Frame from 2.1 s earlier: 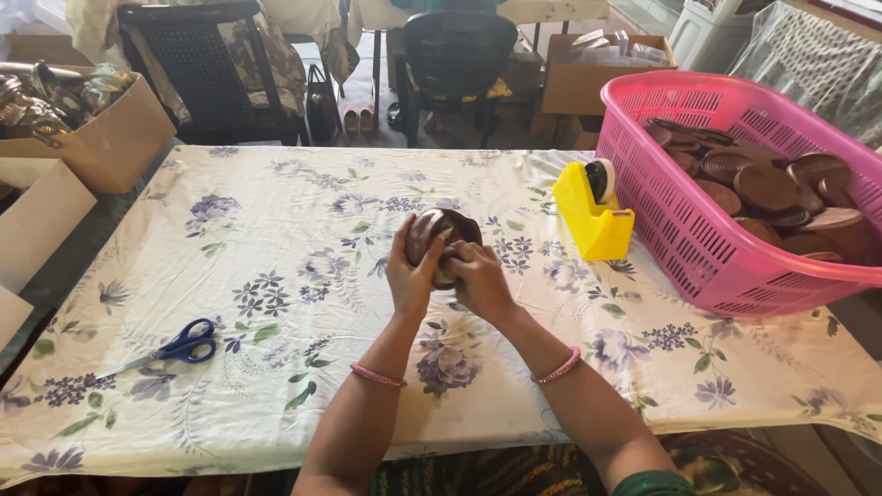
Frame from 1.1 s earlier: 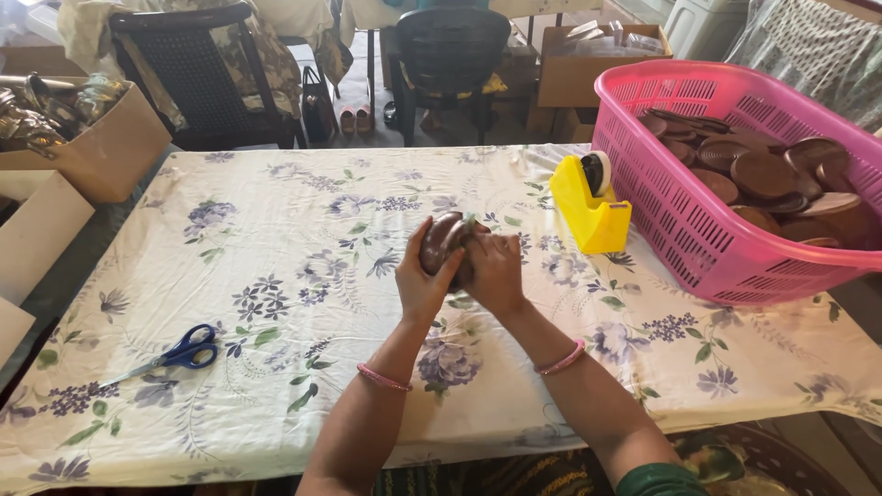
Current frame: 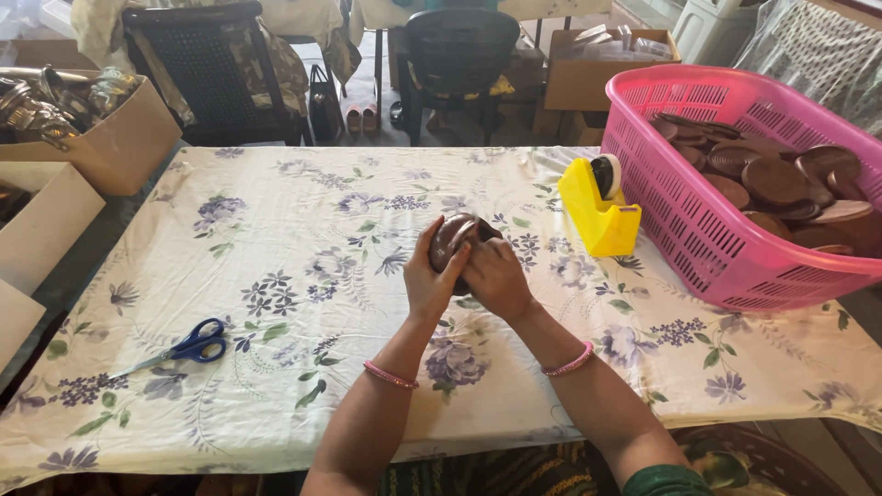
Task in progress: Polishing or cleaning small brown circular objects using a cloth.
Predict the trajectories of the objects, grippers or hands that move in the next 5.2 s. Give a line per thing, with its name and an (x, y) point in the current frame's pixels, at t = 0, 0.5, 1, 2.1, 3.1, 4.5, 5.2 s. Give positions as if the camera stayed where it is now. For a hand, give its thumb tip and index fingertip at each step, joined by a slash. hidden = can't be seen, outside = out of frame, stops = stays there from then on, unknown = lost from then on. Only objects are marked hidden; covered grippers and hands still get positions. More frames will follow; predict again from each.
small greenish polishing cloth: (484, 230) (489, 231) (481, 236) (454, 249) hidden (473, 240) (487, 232)
left hand: (464, 248)/(441, 218) (470, 250)/(446, 217) (469, 251)/(439, 217) (451, 244)/(423, 217) (461, 241)/(437, 214) (479, 257)/(462, 224) (477, 250)/(465, 227)
right hand: (463, 268)/(458, 257) (470, 259)/(470, 242) (461, 267)/(468, 244) (451, 285)/(447, 274) (464, 283)/(454, 272) (474, 260)/(471, 241) (478, 262)/(472, 252)

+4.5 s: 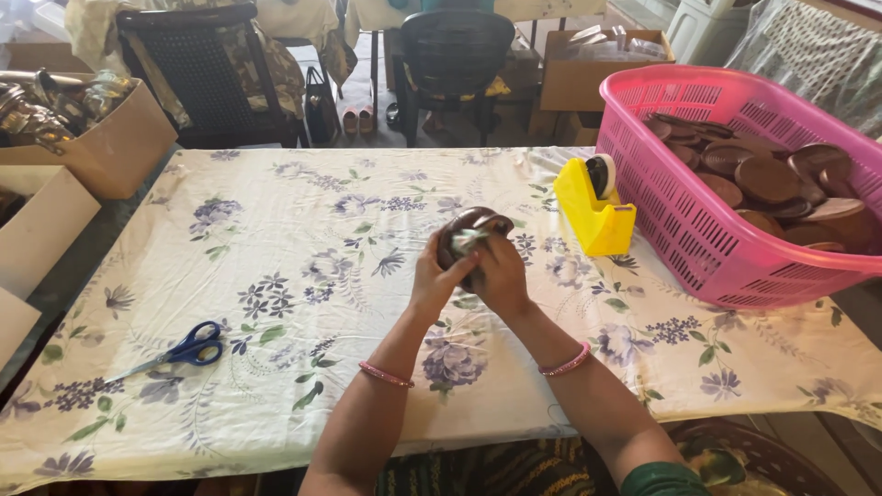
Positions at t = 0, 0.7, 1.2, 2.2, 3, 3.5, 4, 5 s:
small greenish polishing cloth: (469, 241) (482, 233) (481, 221) (479, 239) (476, 235) (457, 258) (461, 252) (468, 242)

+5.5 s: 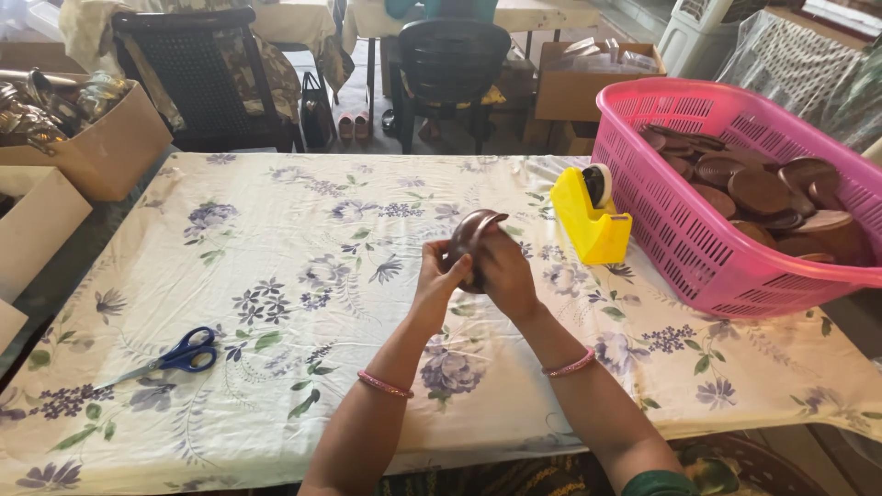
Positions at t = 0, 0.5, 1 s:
glossy brown round wooden piece: (471, 247) (465, 254) (448, 248)
right hand: (476, 263)/(474, 246) (471, 268)/(467, 253) (474, 253)/(480, 229)

